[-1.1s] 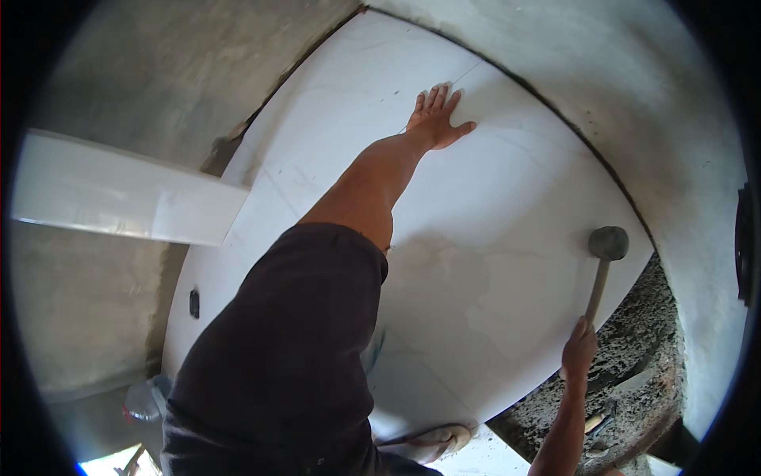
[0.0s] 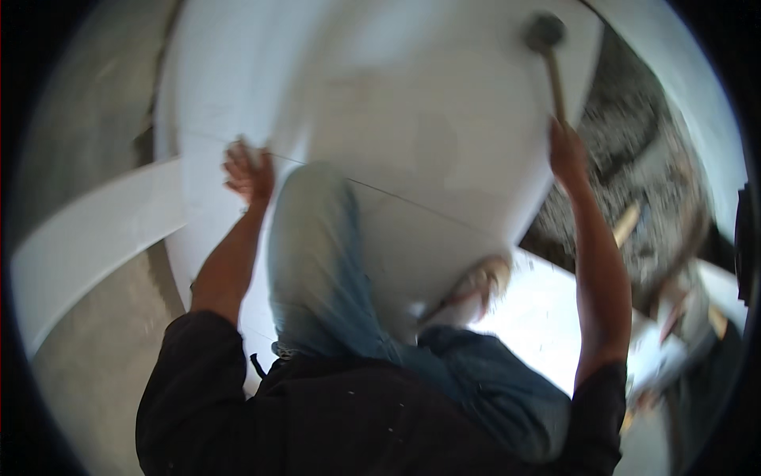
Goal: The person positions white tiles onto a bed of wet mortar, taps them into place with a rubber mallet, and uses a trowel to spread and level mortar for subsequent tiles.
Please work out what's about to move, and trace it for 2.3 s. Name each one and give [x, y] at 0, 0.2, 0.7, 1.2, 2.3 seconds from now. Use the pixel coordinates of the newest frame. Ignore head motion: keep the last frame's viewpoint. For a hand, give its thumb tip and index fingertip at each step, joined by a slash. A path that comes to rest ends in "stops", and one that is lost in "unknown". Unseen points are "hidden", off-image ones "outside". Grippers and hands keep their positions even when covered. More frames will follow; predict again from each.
rubber mallet with wooden handle: [549, 55] [559, 76] [611, 160] [573, 242] [563, 352]
left hand: [273, 144]/[243, 134] [266, 141]/[236, 134] [278, 150]/[255, 131] [469, 172]/[477, 130] [567, 29]/outside
right hand: [560, 126]/[561, 126] [560, 136]/[560, 148] [587, 214]/[580, 227] [544, 281]/[536, 288] [536, 331]/[532, 336]

